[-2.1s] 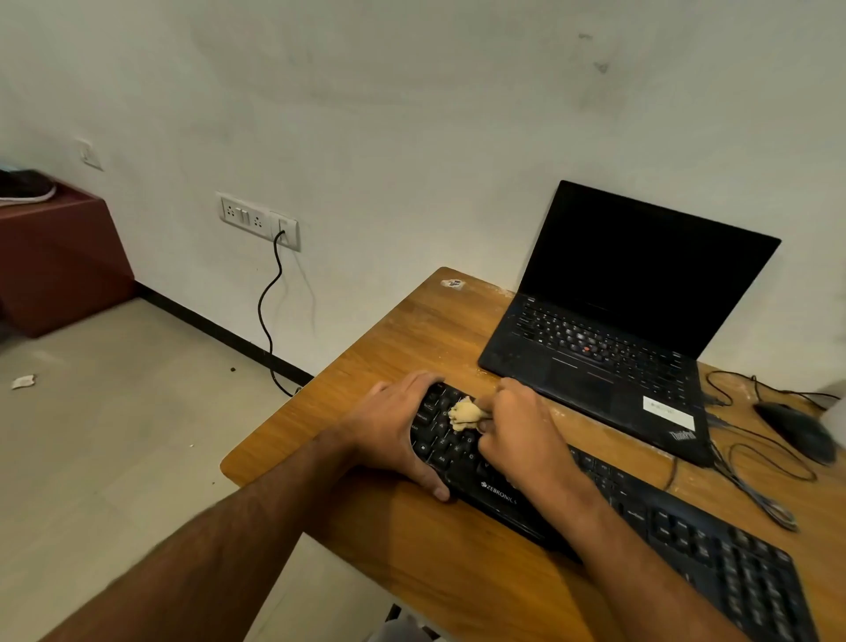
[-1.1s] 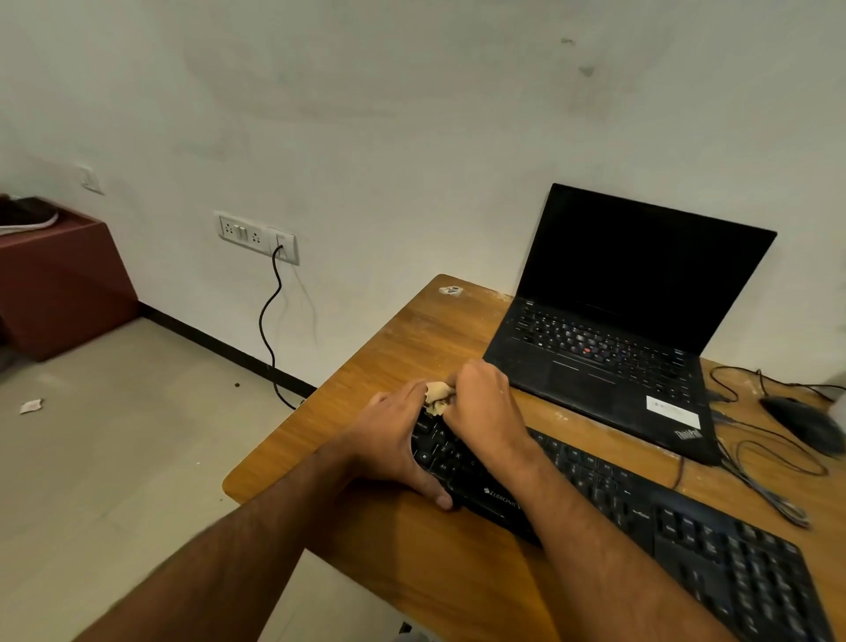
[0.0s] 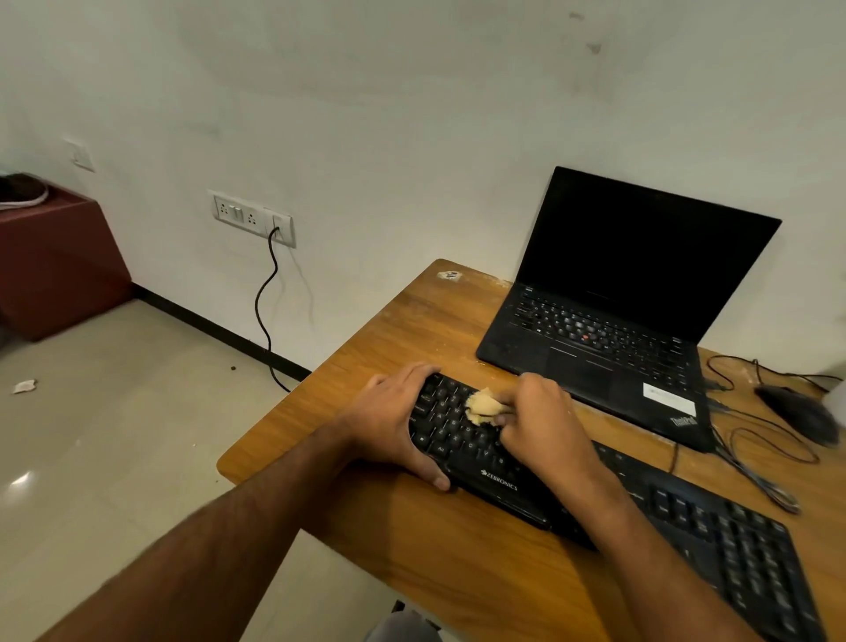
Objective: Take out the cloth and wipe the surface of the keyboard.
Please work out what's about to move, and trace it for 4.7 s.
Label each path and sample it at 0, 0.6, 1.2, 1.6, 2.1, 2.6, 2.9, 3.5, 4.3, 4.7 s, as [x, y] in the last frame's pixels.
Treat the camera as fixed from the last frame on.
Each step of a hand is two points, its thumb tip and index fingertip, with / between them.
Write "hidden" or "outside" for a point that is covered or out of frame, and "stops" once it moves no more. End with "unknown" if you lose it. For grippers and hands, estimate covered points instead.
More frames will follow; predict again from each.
beige cleaning cloth: [485, 408] [477, 427] [470, 443] [462, 470] [443, 461] [480, 454] [488, 451] [482, 440] [519, 441] [481, 421]
left hand: [448, 483]/[444, 365] [448, 482]/[444, 365] [447, 482]/[443, 365] [442, 482]/[442, 365] [441, 474]/[441, 365] [452, 491]/[475, 372] [459, 491]/[477, 377] [459, 493]/[476, 383] stops
right hand: [503, 415]/[490, 401] [489, 429]/[477, 410] [480, 442]/[463, 418] [470, 465]/[448, 437] [444, 456]/[430, 430] [491, 448]/[471, 424] [499, 453]/[481, 425] [499, 441]/[483, 413] [532, 442]/[520, 418] [500, 424]/[483, 401]

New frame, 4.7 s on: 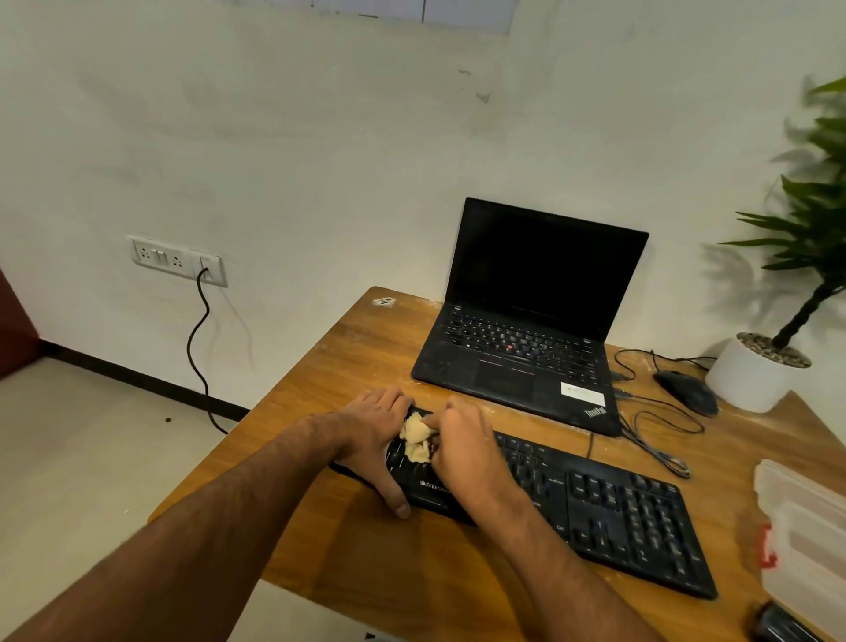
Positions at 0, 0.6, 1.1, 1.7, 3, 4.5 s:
beige cleaning cloth: [418, 437] [415, 430] [422, 432] [432, 427] [427, 434] [465, 478]
right hand: [434, 437]/[418, 418] [431, 427]/[417, 413] [436, 429]/[424, 415] [446, 425]/[429, 414] [438, 429]/[426, 417] [472, 477]/[455, 448]

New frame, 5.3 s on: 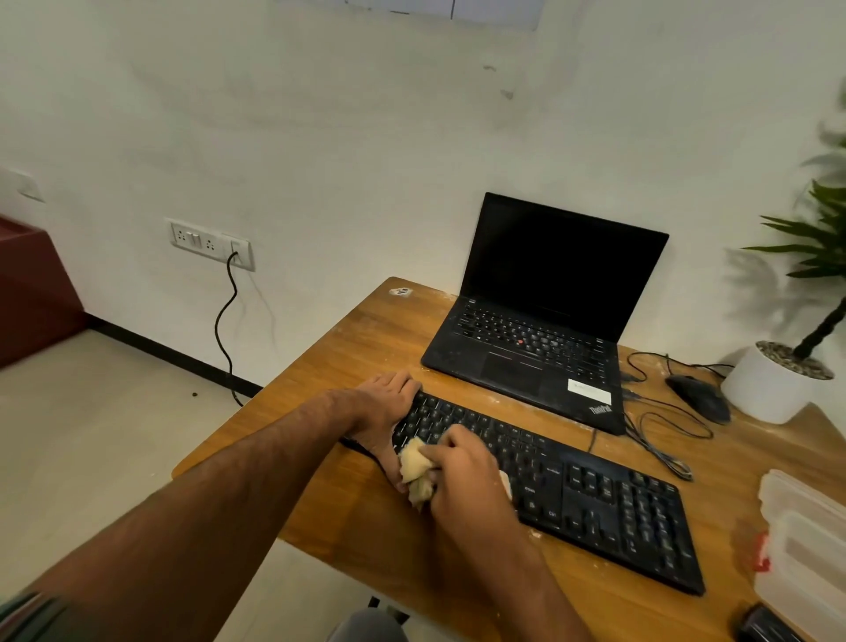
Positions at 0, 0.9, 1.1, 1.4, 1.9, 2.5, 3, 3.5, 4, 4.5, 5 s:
beige cleaning cloth: [418, 469] [477, 496] [480, 493] [450, 468] [450, 455] [455, 448] [476, 445] [492, 446] [500, 445] [496, 437] [465, 416]
left hand: [400, 481]/[420, 386] [440, 501]/[460, 398] [442, 502]/[461, 400] [440, 499]/[459, 402] [444, 501]/[458, 404] [444, 502]/[459, 403] [443, 500]/[462, 399] [444, 500]/[464, 400] [443, 500]/[462, 402] [441, 501]/[459, 404] [442, 502]/[458, 407]
right hand: [420, 463]/[412, 438] [463, 495]/[464, 460] [476, 490]/[473, 457] [442, 472]/[441, 444] [443, 454]/[445, 431] [463, 441]/[457, 426] [481, 448]/[477, 426] [501, 451]/[496, 427] [512, 445]/[497, 436] [502, 438]/[491, 431] [482, 411]/[472, 414]

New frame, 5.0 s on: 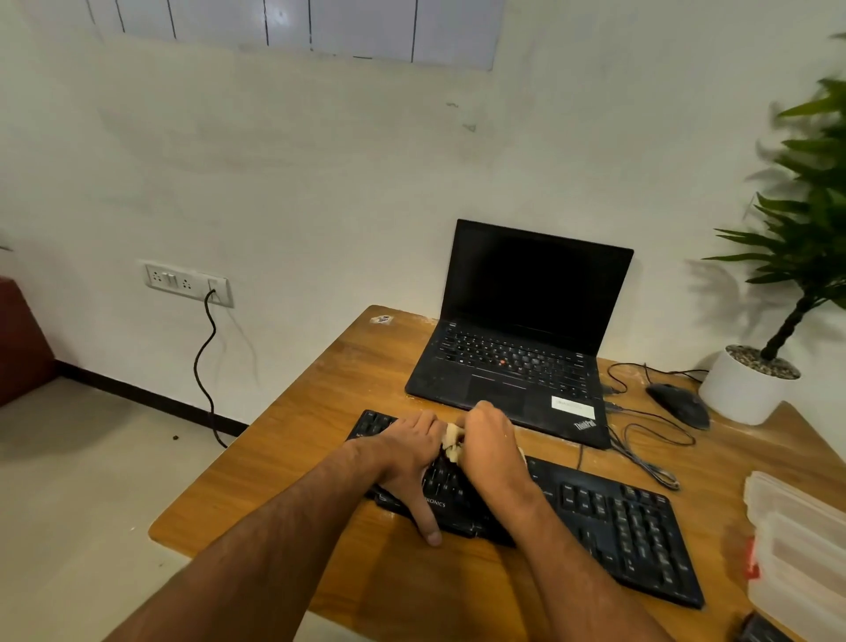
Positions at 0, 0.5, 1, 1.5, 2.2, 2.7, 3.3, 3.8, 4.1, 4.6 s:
beige cleaning cloth: [452, 442] [455, 435] [504, 455] [484, 455] [483, 466] [482, 470] [481, 477] [494, 490] [507, 507] [489, 508]
left hand: [434, 533]/[444, 433] [434, 532]/[446, 430] [434, 534]/[448, 425] [434, 533]/[446, 427] [478, 549]/[480, 437] [481, 545]/[483, 430] [490, 539]/[485, 432] [488, 543]/[483, 432] stops
right hand: [469, 436]/[459, 439] [466, 432]/[449, 433] [533, 452]/[505, 454] [500, 452]/[479, 440] [492, 466]/[477, 444] [490, 474]/[476, 457] [486, 480]/[471, 461] [500, 493]/[486, 465] [521, 507]/[499, 481] [501, 507]/[481, 483]

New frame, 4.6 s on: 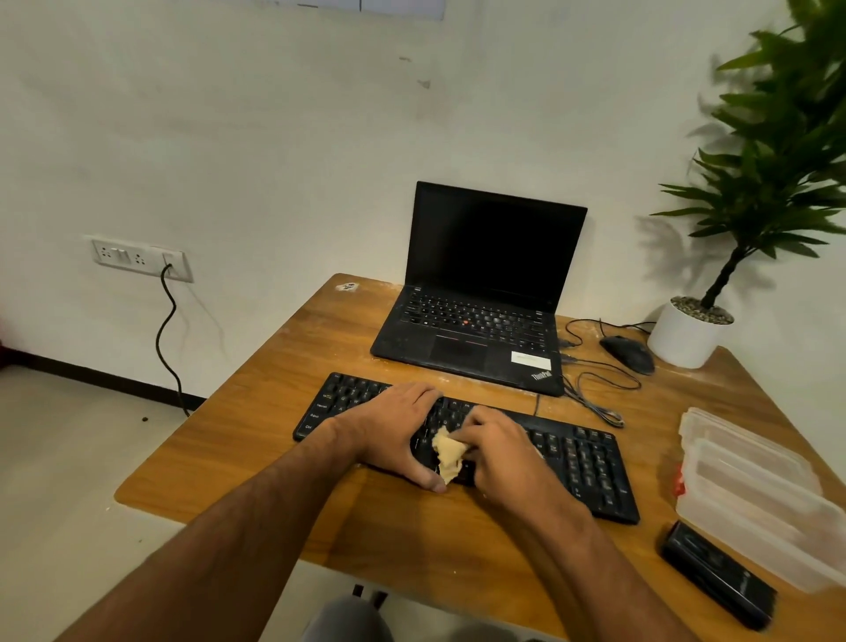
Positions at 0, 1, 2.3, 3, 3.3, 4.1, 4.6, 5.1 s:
beige cleaning cloth: [449, 453] [452, 431] [475, 441] [493, 438] [495, 450] [489, 445] [468, 441] [483, 432]
left hand: [445, 485]/[444, 388] [446, 487]/[444, 390] [444, 487]/[443, 388] [445, 487]/[443, 388] [445, 488]/[444, 387] [444, 488]/[444, 388] [436, 483]/[438, 384] [470, 491]/[472, 397]
right hand: [460, 451]/[441, 431] [462, 427]/[444, 411] [480, 440]/[482, 428] [499, 402]/[501, 402] [506, 411]/[503, 417] [492, 409]/[492, 415] [466, 444]/[465, 420] [489, 429]/[480, 410]

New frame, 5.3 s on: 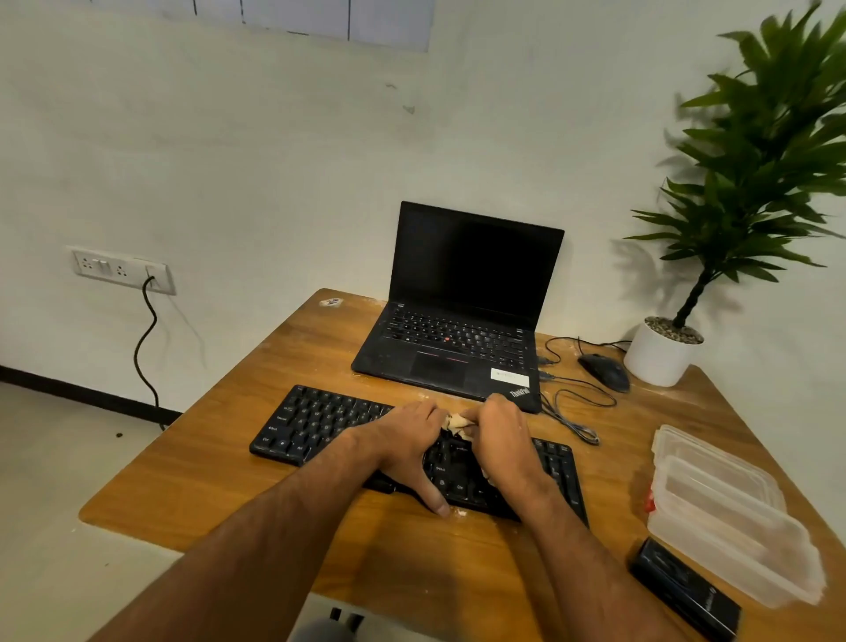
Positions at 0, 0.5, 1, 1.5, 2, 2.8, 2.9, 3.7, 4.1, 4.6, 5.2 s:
beige cleaning cloth: [460, 426] [500, 436] [496, 435] [477, 442] [468, 468] [461, 462] [467, 468] [494, 450] [477, 457] [522, 465] [518, 508]
right hand: [469, 425]/[461, 413] [514, 438]/[503, 430] [510, 439]/[497, 429] [482, 434]/[473, 427] [476, 472]/[463, 458] [460, 464]/[456, 450] [468, 473]/[460, 459] [504, 461]/[484, 437] [486, 458]/[471, 444] [514, 443]/[512, 432] [519, 461]/[519, 461]

